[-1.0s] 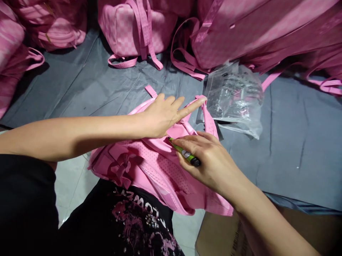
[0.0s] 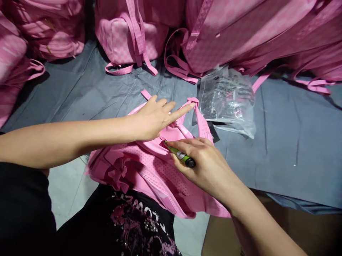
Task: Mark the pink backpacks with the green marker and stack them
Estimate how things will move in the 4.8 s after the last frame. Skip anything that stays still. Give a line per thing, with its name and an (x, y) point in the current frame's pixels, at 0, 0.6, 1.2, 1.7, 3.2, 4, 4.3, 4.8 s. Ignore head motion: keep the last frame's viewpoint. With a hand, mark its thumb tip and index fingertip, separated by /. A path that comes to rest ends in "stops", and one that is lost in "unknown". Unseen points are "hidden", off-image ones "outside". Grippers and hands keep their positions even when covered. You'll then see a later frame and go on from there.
green marker: (180, 154) (166, 150) (165, 151) (157, 143) (157, 142) (217, 136) hidden hidden
pink backpack with mesh back: (156, 168) (162, 171) (166, 170) (172, 170) (171, 166) (161, 164) (159, 166) (153, 166)
left hand: (164, 131)/(193, 103) (141, 130)/(170, 103) (139, 126)/(166, 99) (141, 124)/(165, 97) (141, 123)/(162, 101) (140, 124)/(160, 102) stops
right hand: (173, 153)/(165, 147) (160, 150)/(152, 141) (157, 149)/(148, 141) (153, 144)/(145, 134) (153, 141)/(146, 136) (214, 136)/(217, 133) (219, 138)/(216, 136) (217, 139)/(215, 138)

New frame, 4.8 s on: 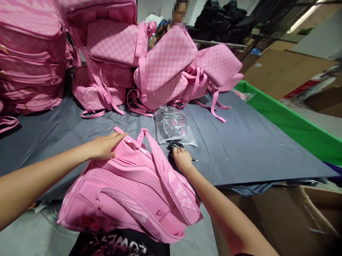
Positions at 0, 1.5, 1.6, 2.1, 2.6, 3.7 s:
green marker: hidden (128, 167) (123, 162) (109, 148) (110, 147) (112, 157)
pink backpack with mesh back: (131, 188) (124, 190) (121, 190) (123, 192) (124, 188) (124, 193)
left hand: (113, 154)/(127, 134) (108, 168)/(103, 142) stops
right hand: (176, 153)/(175, 153) (126, 164)/(125, 167) (119, 163)/(117, 163) (103, 154)/(109, 154) (106, 153)/(110, 155) (110, 161)/(110, 161)

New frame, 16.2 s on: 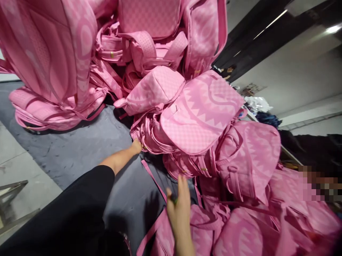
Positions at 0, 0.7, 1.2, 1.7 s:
green marker: (174, 201) (163, 165) outside outside
stack of pink shark-print backpacks: hidden (192, 136) (157, 182) (143, 238)
right hand: (169, 186)/(177, 173) (157, 160)/(161, 150) outside/(106, 244) outside

